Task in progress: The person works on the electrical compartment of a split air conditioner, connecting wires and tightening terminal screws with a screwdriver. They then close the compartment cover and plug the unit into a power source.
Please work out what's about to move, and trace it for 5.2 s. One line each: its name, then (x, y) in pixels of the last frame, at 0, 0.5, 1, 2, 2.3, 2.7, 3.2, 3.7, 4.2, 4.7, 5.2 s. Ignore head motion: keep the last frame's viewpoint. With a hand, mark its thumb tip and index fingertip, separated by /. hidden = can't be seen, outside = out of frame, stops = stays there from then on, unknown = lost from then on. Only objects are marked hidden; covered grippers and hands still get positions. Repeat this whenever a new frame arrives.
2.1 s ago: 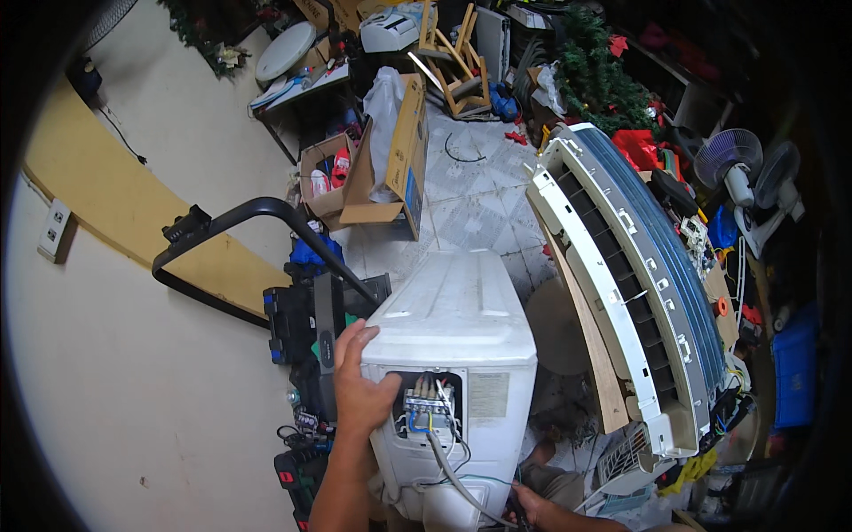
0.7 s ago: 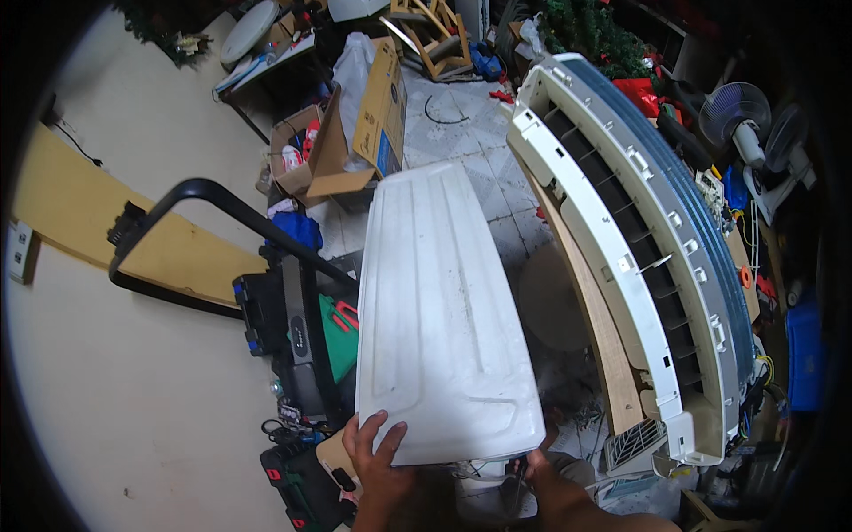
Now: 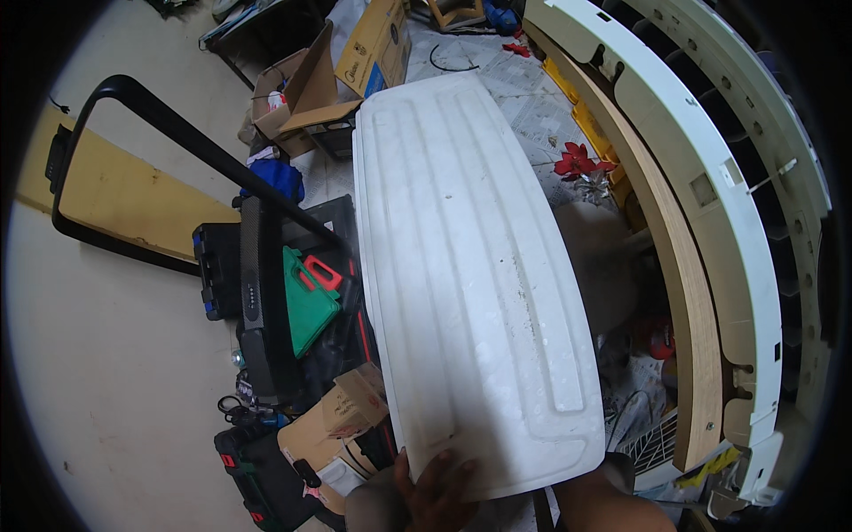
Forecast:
white outdoor air conditioner unit: (473, 293) (478, 284) (468, 295) (471, 288) (474, 279) (490, 274) stops
black-handled screwdriver: (556, 492) (574, 450) (541, 351) (560, 281) stops
grey power cord with plug: (554, 482) (554, 482) (554, 482) (554, 482) (554, 482) (512, 442) (508, 437) (465, 448) outside outside outside
left hand: (477, 480)/(470, 463) (477, 458)/(471, 432) (451, 461)/(437, 443) (508, 450)/(471, 407) (517, 437)/(493, 397) (496, 447)/(490, 428) (498, 453)/(491, 439) (424, 427)/(437, 425) outside outside (468, 501)/(493, 498)
right hand: (546, 377)/(535, 386) (575, 387)/(568, 396) (521, 298)/(518, 254) (592, 351)/(609, 326) (610, 334)/(626, 314) (567, 421)/(567, 415) (535, 398)/(530, 396) (570, 432)/(561, 448) (542, 461)/(549, 441) outside outside

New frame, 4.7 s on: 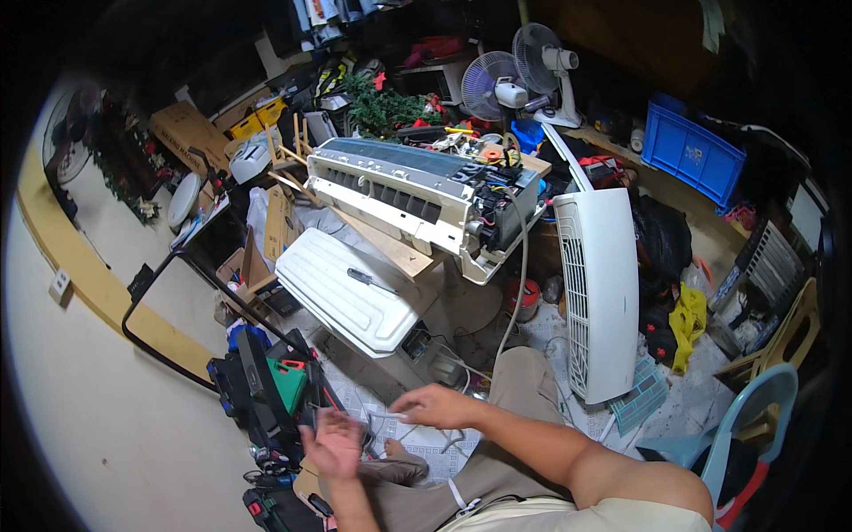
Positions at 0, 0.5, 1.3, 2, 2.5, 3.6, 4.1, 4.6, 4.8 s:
grey power cord with plug: (370, 418) (410, 394) (326, 385) (337, 280) hidden hidden (388, 227) stops
white-framed sunglasses: hidden hidden hidden hidden hidden (576, 199) (508, 155) (533, 153) (511, 157)
left hand: (307, 423)/(324, 413) (373, 390)/(394, 391) (312, 393)/(330, 395) (330, 315)/(346, 314) (335, 306)/(341, 310) (362, 292)/(367, 298) (390, 269)/(394, 277) (399, 263)/(404, 272) (397, 263)/(402, 273)
right hand: (400, 418)/(394, 411) (457, 447)/(440, 441) (572, 456)/(568, 463) (574, 393)/(569, 402) (525, 341)/(523, 341) (581, 237)/(583, 239) (527, 174)/(526, 171) (556, 167)/(557, 165) (527, 174)/(527, 168)

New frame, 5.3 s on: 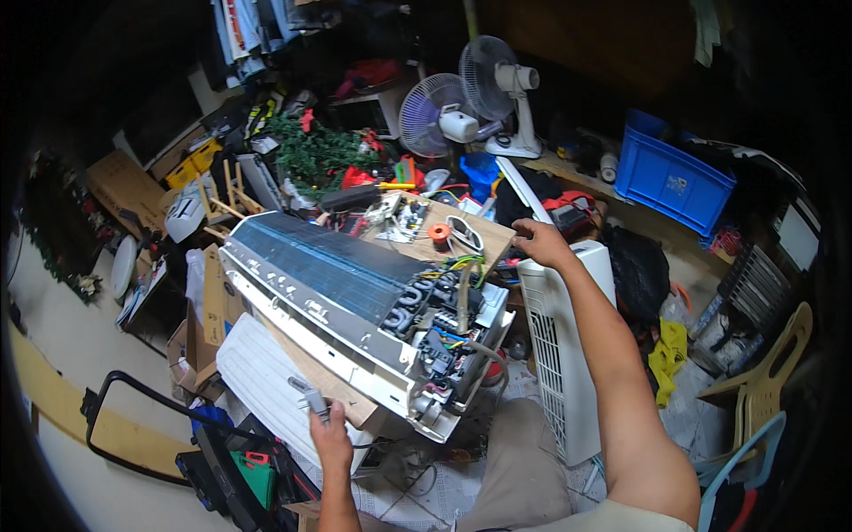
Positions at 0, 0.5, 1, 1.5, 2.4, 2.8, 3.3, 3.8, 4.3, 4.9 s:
grey power cord with plug: (318, 403) (388, 356) (383, 348) (383, 337) (383, 359) (389, 353) (369, 353) hidden hidden (527, 432)
left hand: (334, 401)/(334, 402) (418, 367)/(377, 337) (413, 347)/(390, 330) (420, 343)/(394, 327) (417, 358)/(399, 337) (423, 354)/(402, 335) (405, 354)/(386, 333) (390, 351)/(377, 334) (466, 407)/(460, 379) (545, 449)/(539, 429)
right hand: (511, 241)/(511, 226) (450, 379)/(451, 358) (445, 383)/(444, 363) (482, 383)/(477, 374) (453, 427)/(453, 410) (460, 409)/(460, 399) (446, 408)/(446, 406) (426, 401)/(430, 397) (519, 408)/(521, 405) (559, 442)/(558, 437)

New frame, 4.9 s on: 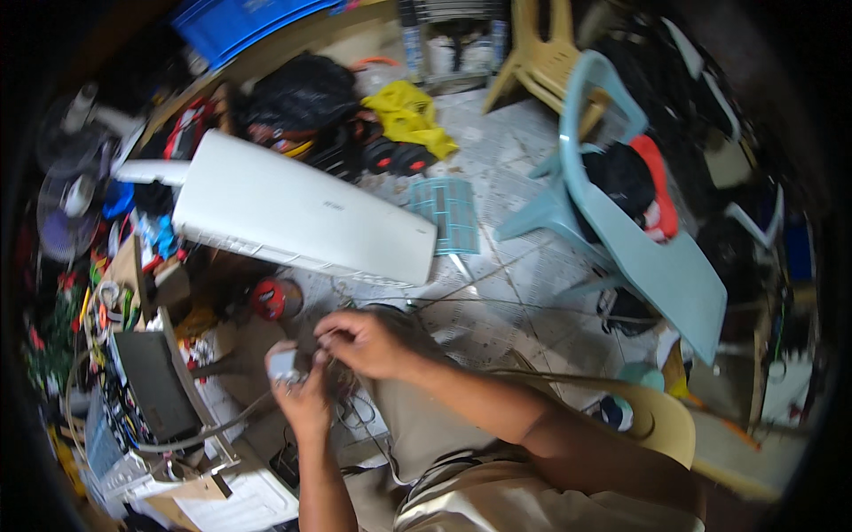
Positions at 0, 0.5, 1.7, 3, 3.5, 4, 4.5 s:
grey power cord with plug: (285, 367) (306, 349) (274, 255) (282, 301) (290, 324) (304, 316) (340, 396)
white power strip with cord: hidden hidden hidden (200, 248) (310, 173) (577, 112) (300, 354)
left hand: (320, 356)/(294, 348) (320, 332)/(318, 342) (272, 245)/(285, 232) (283, 284)/(292, 280) (271, 326)/(269, 307) (316, 307)/(330, 301) (358, 412)/(331, 396)
right hand: (321, 337)/(318, 332) (362, 305)/(359, 302) (361, 335)/(360, 332) (221, 251)/(209, 260) (349, 163)/(345, 173) (595, 111)/(585, 103) (271, 349)/(255, 317)

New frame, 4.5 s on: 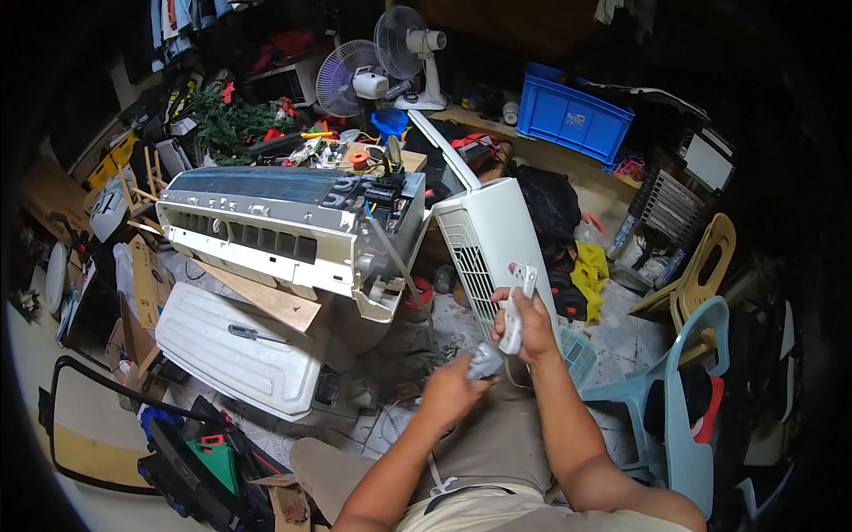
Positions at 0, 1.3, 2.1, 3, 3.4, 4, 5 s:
grey power cord with plug: (485, 362) (391, 384) (387, 385) (388, 382) (387, 381) (397, 380) (413, 364)
white power strip with cord: (516, 310) (421, 354) (405, 360) (391, 354) (390, 356) (398, 362) (440, 339)
left hand: (487, 380)/(474, 359) (386, 401)/(372, 379) (390, 401)/(371, 349) (389, 403)/(365, 345) (386, 400)/(358, 337) (399, 400)/(382, 350) (401, 378)/(397, 366)
right hand: (523, 288)/(504, 273) (403, 353)/(389, 350) (415, 401)/(392, 359) (408, 393)/(392, 347) (405, 393)/(389, 344) (415, 396)/(406, 356) (474, 322)/(464, 321)

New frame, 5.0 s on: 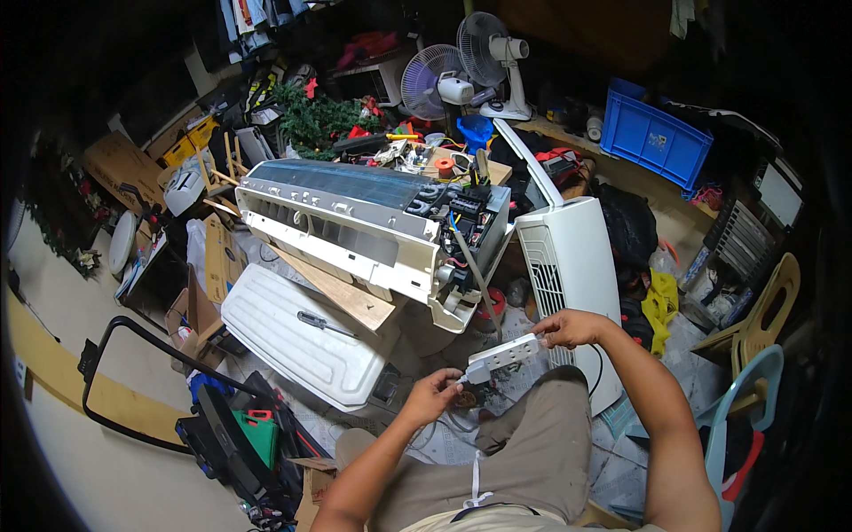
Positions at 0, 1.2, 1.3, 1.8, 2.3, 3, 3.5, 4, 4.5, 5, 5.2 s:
grey power cord with plug: (475, 375) (441, 408) (443, 410) (389, 440) (356, 461) hidden hidden hidden hidden hidden hidden
white display board with cable: (395, 153) (395, 153) (395, 153) (395, 153) (387, 156) (377, 76) (359, 125) (327, 210) (349, 227) (353, 209) (353, 196)
left hand: (461, 387)/(459, 375) (450, 406)/(447, 407) (450, 409)/(448, 410) (397, 437)/(399, 440) (352, 450)/(354, 451) (305, 154)/(344, 174) (435, 207)/(457, 198) (300, 218)/(309, 216) (331, 234)/(329, 239) (334, 234)/(324, 232) (346, 203)/(338, 193)
right hand: (541, 342)/(532, 339) (543, 316)/(540, 320) (547, 270)/(545, 276) (417, 155)/(416, 158) (389, 163)/(387, 165) (391, 42)/(393, 53) (399, 56)/(388, 68) (451, 208)/(436, 214) (620, 311)/(612, 308) (644, 209)/(624, 201) (628, 190)/(606, 191)

